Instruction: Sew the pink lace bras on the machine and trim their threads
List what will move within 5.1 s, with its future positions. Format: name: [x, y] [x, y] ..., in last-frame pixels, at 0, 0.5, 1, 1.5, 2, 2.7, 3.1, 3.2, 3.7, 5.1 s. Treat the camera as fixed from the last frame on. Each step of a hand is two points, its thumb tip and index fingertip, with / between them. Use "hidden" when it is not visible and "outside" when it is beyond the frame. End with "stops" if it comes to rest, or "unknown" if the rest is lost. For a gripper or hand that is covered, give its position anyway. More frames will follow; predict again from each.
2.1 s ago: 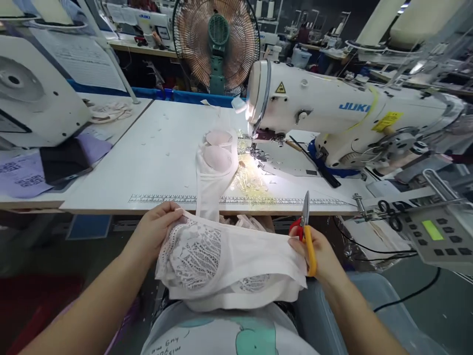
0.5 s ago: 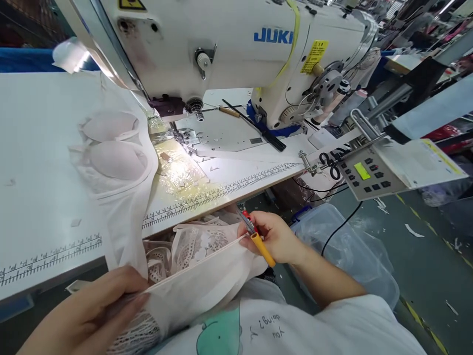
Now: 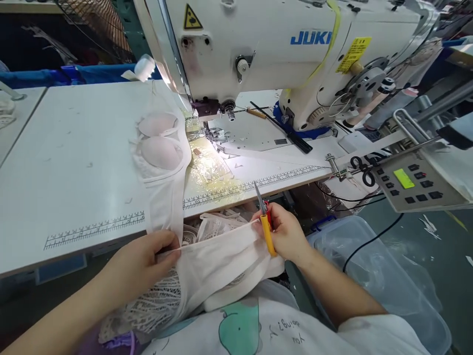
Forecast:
red and orange handled scissors: [265, 219] [266, 214] [262, 199] [260, 202] [266, 205] [278, 231] [277, 236] [278, 237] [289, 223] [249, 196]
pink lace bra: [196, 276] [193, 278] [192, 264] [200, 273] [217, 262] [225, 265] [223, 264] [223, 264] [221, 261] [182, 278]
right hand: [252, 226]/[260, 223] [254, 222]/[257, 217] [251, 210]/[256, 205] [243, 215]/[253, 208] [244, 215]/[256, 204] [266, 264]/[282, 230] [267, 259]/[284, 236] [268, 258]/[285, 237] [278, 246]/[290, 230] [244, 204]/[251, 203]

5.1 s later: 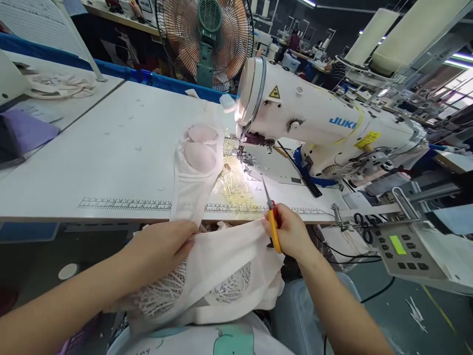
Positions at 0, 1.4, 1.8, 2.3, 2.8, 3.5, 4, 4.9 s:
red and orange handled scissors: [272, 216] [285, 181] stops
pink lace bra: [196, 271] [166, 210] [164, 208] [159, 213] [157, 223] [208, 118] [197, 175] [198, 180]
left hand: [193, 239]/[195, 242] [173, 180]/[172, 186] [177, 182]/[162, 191] [174, 186]/[159, 194] [166, 194]/[155, 197] unknown
right hand: [264, 222]/[270, 223] [199, 194]/[195, 191] [211, 188]/[224, 196] [253, 183]/[261, 194] [224, 184]/[218, 184] [239, 143]/[240, 144] [246, 207]/[240, 202] [260, 208]/[254, 207]

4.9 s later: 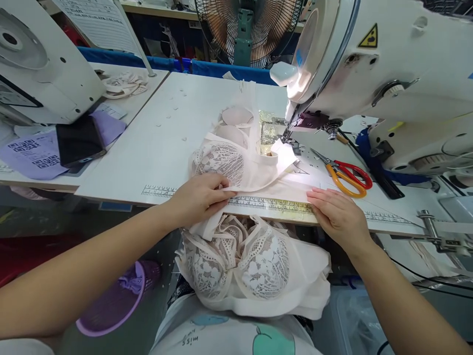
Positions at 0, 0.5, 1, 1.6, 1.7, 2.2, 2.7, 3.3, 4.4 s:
pink bra with padded cups: [236, 124] [236, 124] [236, 124] [236, 124] [236, 124] [236, 124] [236, 124] [204, 120] [201, 116]
left hand: [228, 199]/[235, 196] [228, 203]/[233, 197] [226, 198]/[249, 190] [230, 204]/[245, 194] [231, 206]/[236, 195] [192, 191]/[210, 191] [237, 219]/[245, 211] [173, 170]/[175, 165] [225, 204]/[235, 195]
right hand: [313, 205]/[303, 203] [317, 204]/[304, 195] [307, 191]/[309, 190] [304, 194]/[303, 194] [298, 200]/[296, 202] [297, 199]/[291, 205] [298, 199]/[289, 201] [301, 198]/[292, 202] [288, 204]/[280, 202]

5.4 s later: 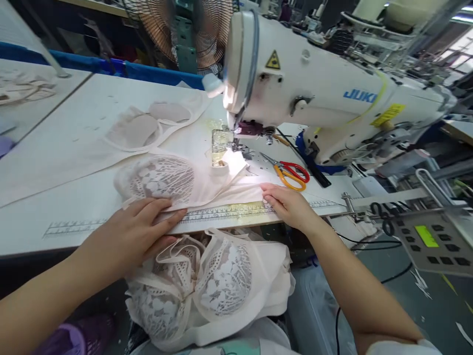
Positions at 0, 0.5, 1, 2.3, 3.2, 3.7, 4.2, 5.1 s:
pink lace bra: [185, 182] [193, 181] [194, 180] [185, 188] [189, 189] [193, 187] [189, 183] [195, 180]
left hand: [178, 232]/[185, 213] [174, 227]/[195, 208] [172, 225]/[194, 206] [171, 212]/[181, 218] [172, 216]/[182, 217] [173, 220]/[188, 216] [169, 220]/[186, 215] [156, 217]/[189, 209]
right hand: [268, 197]/[261, 201] [263, 197]/[263, 197] [266, 199]/[263, 200] [240, 208]/[236, 212] [265, 210]/[257, 210] [264, 214]/[256, 205] [266, 198]/[262, 203] [267, 196]/[265, 195]

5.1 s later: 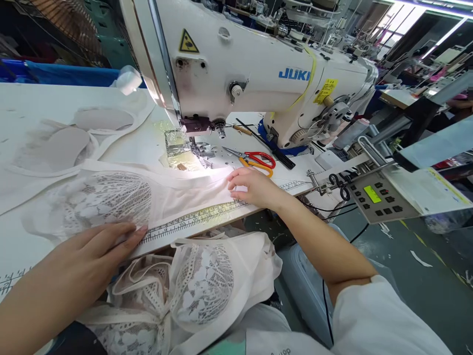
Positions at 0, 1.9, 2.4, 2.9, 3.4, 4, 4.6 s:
pink lace bra: [144, 197] [147, 197] [134, 204] [76, 230] outside hidden hidden
right hand: [233, 194]/[230, 193] [234, 196]/[232, 199] [208, 233]/[201, 238] [125, 226]/[121, 235] [50, 269]/[55, 281] [76, 276]/[51, 267] [92, 340]/[87, 331]

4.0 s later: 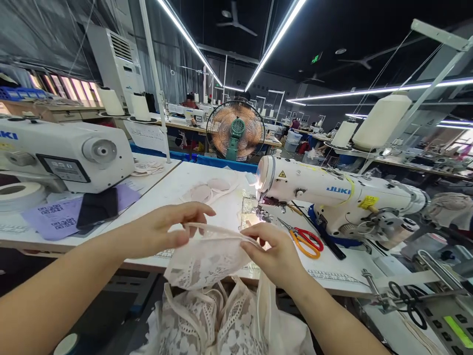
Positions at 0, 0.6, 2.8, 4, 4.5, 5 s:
pink lace bra: [214, 254] [209, 275] [211, 267] [191, 255] [202, 268] [216, 270]
left hand: [202, 233]/[214, 222] [195, 242]/[188, 247] [209, 241]/[200, 253] unknown
right hand: [245, 244]/[240, 237] [249, 266]/[248, 263] [276, 247]/[275, 243] [248, 247]/[249, 243] [267, 255]/[269, 254] [280, 254]/[284, 256]

